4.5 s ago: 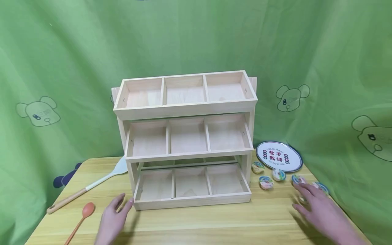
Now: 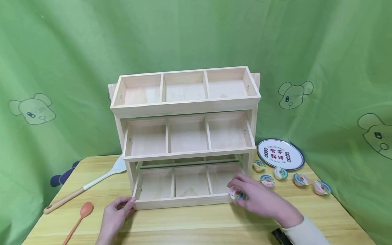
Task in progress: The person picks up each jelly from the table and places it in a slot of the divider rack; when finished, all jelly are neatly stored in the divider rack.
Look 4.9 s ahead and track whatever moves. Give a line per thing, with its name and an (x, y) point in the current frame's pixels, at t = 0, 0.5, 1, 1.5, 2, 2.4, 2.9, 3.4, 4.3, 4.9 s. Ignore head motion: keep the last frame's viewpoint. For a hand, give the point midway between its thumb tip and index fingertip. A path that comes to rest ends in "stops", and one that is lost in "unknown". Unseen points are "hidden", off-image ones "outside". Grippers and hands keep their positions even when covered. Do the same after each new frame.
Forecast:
rainbow-lidded jelly cup: (236, 193) (225, 187) (212, 185) (199, 182) (188, 180) (181, 181) (168, 180) (156, 185) (146, 193) (149, 192)
right hand: (240, 193) (228, 188) (215, 187) (202, 183) (192, 181) (185, 183) (174, 180) (162, 185) (155, 193) (162, 186)

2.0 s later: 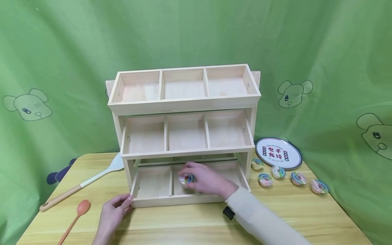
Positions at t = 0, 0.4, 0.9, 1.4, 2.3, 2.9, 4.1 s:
rainbow-lidded jelly cup: (186, 178) (179, 179) (166, 178) (154, 183) (144, 191) stops
right hand: (190, 180) (183, 181) (172, 179) (160, 183) (153, 191) (161, 185) (179, 189)

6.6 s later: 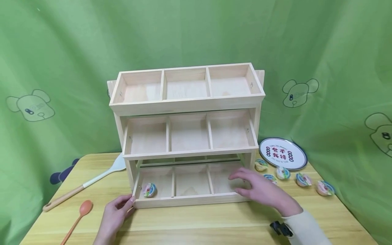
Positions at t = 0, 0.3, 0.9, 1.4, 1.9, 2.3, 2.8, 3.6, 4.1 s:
rainbow-lidded jelly cup: (269, 179) (269, 179) (269, 179) (269, 179) (269, 179) (270, 183) (271, 185) (269, 190) (262, 189)
right hand: (241, 183) (250, 181) (267, 180) (272, 180) (271, 181) (273, 180) (274, 183) (269, 188) (263, 186)

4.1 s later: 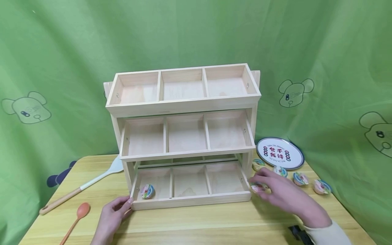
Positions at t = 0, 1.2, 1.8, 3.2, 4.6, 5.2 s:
rainbow-lidded jelly cup: (259, 189) (227, 183) (214, 184) (189, 185) (162, 184) (159, 182)
right hand: (260, 185) (230, 181) (218, 183) (193, 184) (167, 182) (166, 180)

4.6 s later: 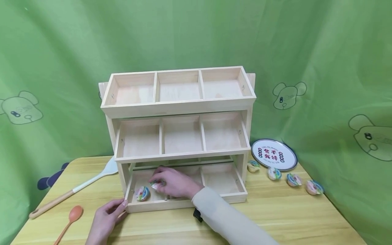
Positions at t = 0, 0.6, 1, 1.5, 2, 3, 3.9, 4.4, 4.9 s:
right hand: (163, 184) (161, 182) (161, 184) (164, 182) (175, 182) (194, 192) (208, 198) (222, 197) (239, 195)

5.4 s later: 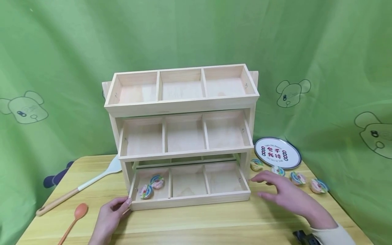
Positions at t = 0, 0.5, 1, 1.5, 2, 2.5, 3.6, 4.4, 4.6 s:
rainbow-lidded jelly cup: (318, 186) (318, 186) (318, 186) (318, 186) (319, 186) (318, 186) (306, 188) (281, 186) (276, 183)
right hand: (263, 185) (283, 180) (305, 179) (319, 178) (320, 182) (319, 183) (305, 185) (282, 183) (278, 182)

